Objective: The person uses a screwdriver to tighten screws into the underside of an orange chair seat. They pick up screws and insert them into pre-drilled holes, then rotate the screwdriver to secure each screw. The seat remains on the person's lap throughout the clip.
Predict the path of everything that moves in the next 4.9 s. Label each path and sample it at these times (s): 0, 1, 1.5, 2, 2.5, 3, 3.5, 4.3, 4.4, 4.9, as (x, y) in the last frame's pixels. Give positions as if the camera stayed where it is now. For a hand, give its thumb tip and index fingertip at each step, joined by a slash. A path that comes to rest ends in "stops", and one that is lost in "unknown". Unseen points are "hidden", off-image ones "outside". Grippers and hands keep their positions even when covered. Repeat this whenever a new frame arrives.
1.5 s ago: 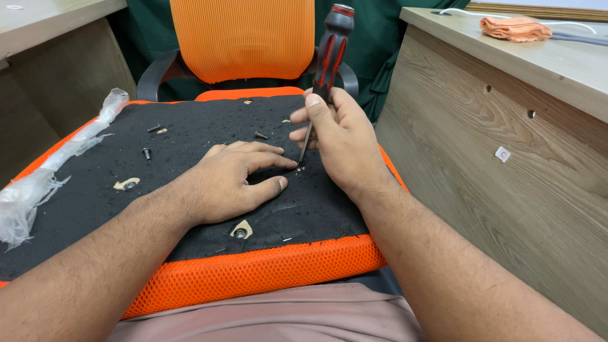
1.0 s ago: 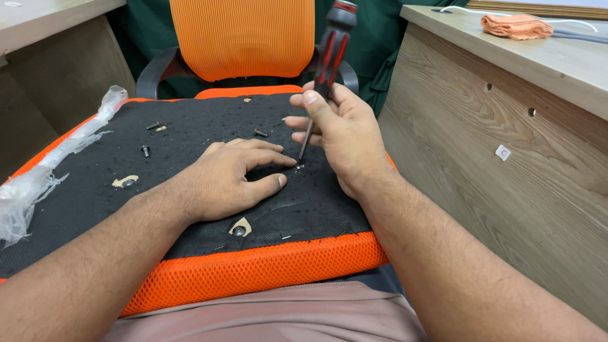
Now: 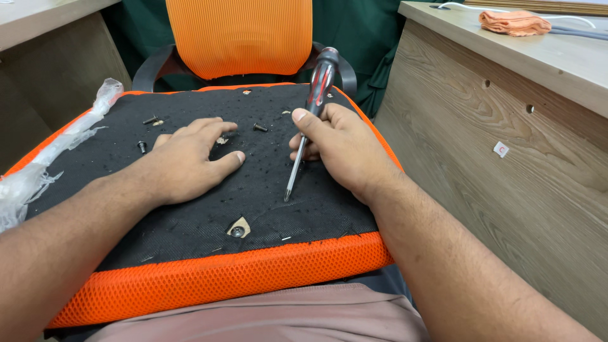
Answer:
red and black screwdriver: (314, 106) (308, 100) (268, 109) (233, 93) (238, 94) (233, 96) (225, 104) (219, 105) (225, 104) (230, 102)
left hand: (240, 159)/(233, 128) (237, 235)/(251, 181) (238, 220)/(245, 179) (246, 207)/(246, 173) (245, 209)/(237, 213) (244, 208)/(235, 211) (249, 214)/(239, 211) (246, 194)/(235, 195) (247, 192)/(234, 200) (246, 203)/(252, 196)
right hand: (299, 110)/(300, 129) (294, 102)/(296, 120) (249, 119)/(253, 131) (222, 109)/(219, 107) (235, 103)/(218, 106) (231, 112)/(219, 114) (236, 111)/(212, 124) (233, 111)/(214, 132) (241, 111)/(211, 118) (229, 120)/(232, 122)

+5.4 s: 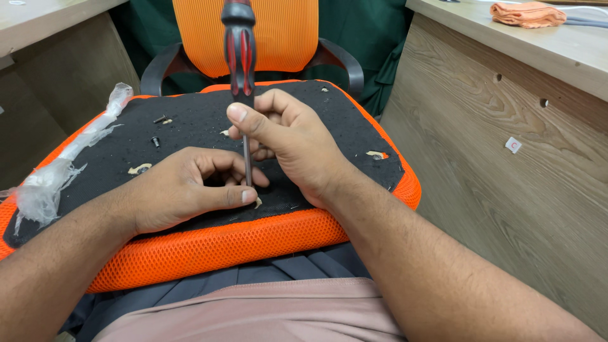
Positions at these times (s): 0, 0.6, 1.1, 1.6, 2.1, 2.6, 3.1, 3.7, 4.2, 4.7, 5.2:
red and black screwdriver: (243, 93) (254, 96) (238, 94) (238, 95) (244, 97) (246, 94) (246, 92) (245, 95) (253, 93) (286, 91) (270, 109)
left hand: (253, 194)/(262, 189) (254, 194)/(265, 181) (249, 191)/(261, 185) (248, 191)/(262, 186) (247, 192)/(263, 186) (248, 189)/(264, 182) (248, 189)/(266, 182) (247, 191)/(263, 185) (250, 190)/(264, 186) (210, 164)/(212, 135) (147, 165)/(151, 160)
right hand: (240, 106)/(241, 116) (240, 107)/(248, 119) (242, 110)/(228, 118) (250, 103)/(224, 118) (257, 101)/(226, 110) (250, 101)/(227, 115) (240, 103)/(231, 120) (239, 113)/(239, 137) (250, 103)/(234, 119) (271, 89)/(264, 112) (256, 105)/(255, 133)

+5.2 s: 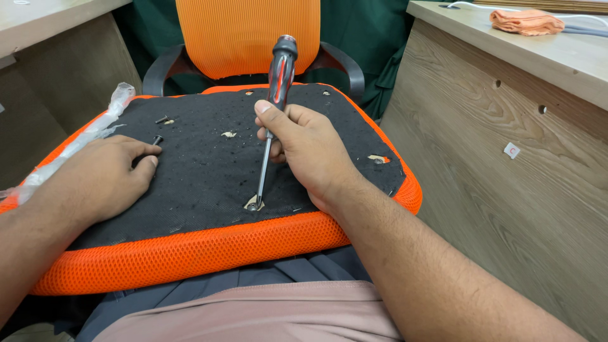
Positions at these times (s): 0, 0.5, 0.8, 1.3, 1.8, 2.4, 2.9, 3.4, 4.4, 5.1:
red and black screwdriver: (275, 106) (281, 107) (280, 104) (279, 105) (274, 98) (352, 50) (354, 75) (352, 77) (351, 85) (354, 83)
orange chair seat with black underside: (223, 171) (227, 168) (228, 166) (235, 164) (226, 172) stops
small black screw: (158, 140) (158, 140) (158, 140) (158, 140) (158, 140) (158, 140) (158, 140) (158, 140) hidden (122, 108)
left hand: (151, 160)/(154, 155) (143, 158)/(149, 145) (152, 150)/(161, 134) (208, 136)/(203, 115) (274, 150)/(273, 137) (264, 148)/(256, 126) (271, 142)/(267, 110) (265, 131)/(264, 132) (149, 125)/(135, 127) (110, 107)/(120, 109)
right hand: (262, 102)/(260, 131) (264, 104)/(262, 131) (264, 103)/(261, 130) (260, 103)/(258, 139) (258, 94)/(250, 119) (347, 45)/(336, 61) (346, 67)/(336, 85) (339, 74)/(333, 97) (338, 79)/(336, 105) (342, 80)/(338, 103)

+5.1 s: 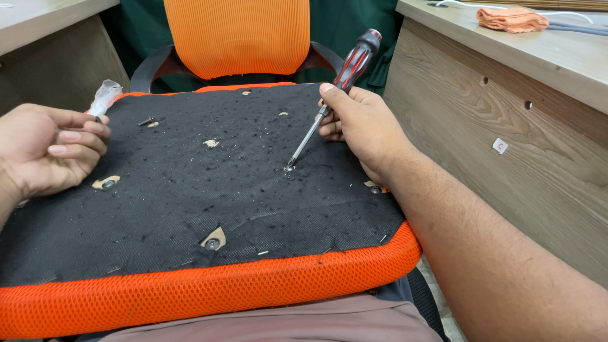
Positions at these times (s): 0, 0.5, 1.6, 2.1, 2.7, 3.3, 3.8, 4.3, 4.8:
red and black screwdriver: (338, 89) (338, 89) (340, 110) (344, 114) (332, 97) (312, 90) (325, 99) (324, 108) (271, 129)
orange chair seat with black underside: (209, 183) (209, 183) (200, 182) (206, 182) (216, 180) (231, 171) (224, 171) (226, 167) (237, 160)
left hand: (86, 119)/(97, 120) (69, 110)/(88, 108) (66, 156)/(60, 170) (51, 139)/(31, 166) (71, 193)/(55, 216) (77, 133)/(62, 152) (182, 154)/(170, 169) (138, 174)/(98, 197) (120, 137)/(90, 155)
right hand: (326, 86)/(324, 109) (326, 84)/(323, 109) (323, 108)/(328, 132) (334, 112)/(338, 139) (321, 93)/(319, 116) (299, 91)/(299, 97) (305, 105)/(304, 121) (319, 124)/(328, 128) (273, 146)/(285, 140)

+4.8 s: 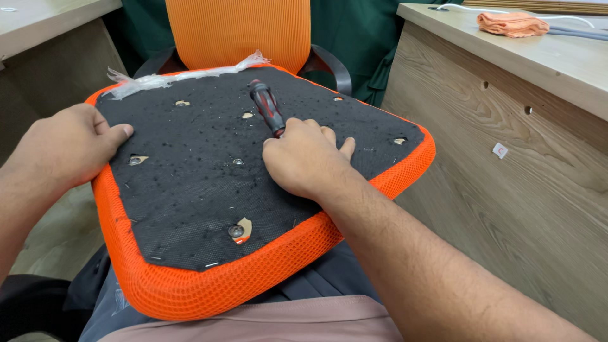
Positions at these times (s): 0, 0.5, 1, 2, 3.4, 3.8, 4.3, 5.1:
red and black screwdriver: (276, 127) (267, 111) (366, 103) (300, 131) (269, 126) (274, 131) (274, 89) (296, 81)
orange chair seat with black underside: (242, 157) (243, 155) (238, 158) (214, 166) (207, 171) stops
small black screw: hidden hidden hidden hidden (221, 147) (245, 154) (249, 156) (246, 159)
left hand: (129, 133)/(99, 150) (251, 150)/(230, 160) (243, 159)/(213, 175) (171, 152)/(163, 149) (236, 153)/(238, 134) (234, 156)/(233, 153) (241, 156)/(234, 159) (235, 144)/(247, 126)
right hand: (277, 144)/(290, 138) (255, 125)/(271, 131) (369, 123)/(377, 109) (304, 147)/(315, 133) (273, 144)/(287, 136) (276, 149)/(289, 142) (268, 99)/(270, 108) (293, 92)/(291, 102)

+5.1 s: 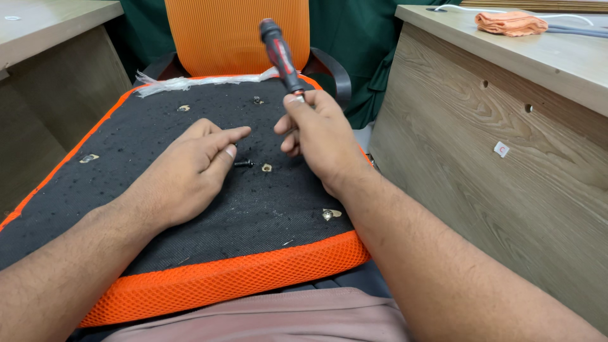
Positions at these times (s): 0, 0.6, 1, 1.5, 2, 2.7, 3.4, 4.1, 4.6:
red and black screwdriver: (294, 85) (304, 89) (304, 85) (273, 91) (289, 79) (265, 89) (268, 93) (268, 90) (248, 92)
small black screw: (245, 164) (271, 158) (266, 158) (266, 158) (266, 158) hidden hidden (263, 168) hidden
left hand: (234, 150)/(246, 131) (277, 166)/(279, 156) (273, 167)/(273, 156) (268, 169)/(261, 160) (275, 171)/(263, 168) (271, 172)/(261, 168) (269, 172)/(258, 170) (257, 171)/(252, 164) (262, 175)/(253, 156)
right hand: (291, 97)/(289, 106) (302, 93)/(303, 102) (305, 93)/(303, 96) (271, 118)/(263, 104) (277, 104)/(296, 80) (266, 125)/(256, 121) (257, 130)/(259, 126) (259, 133)/(265, 133) (255, 141)/(259, 136)

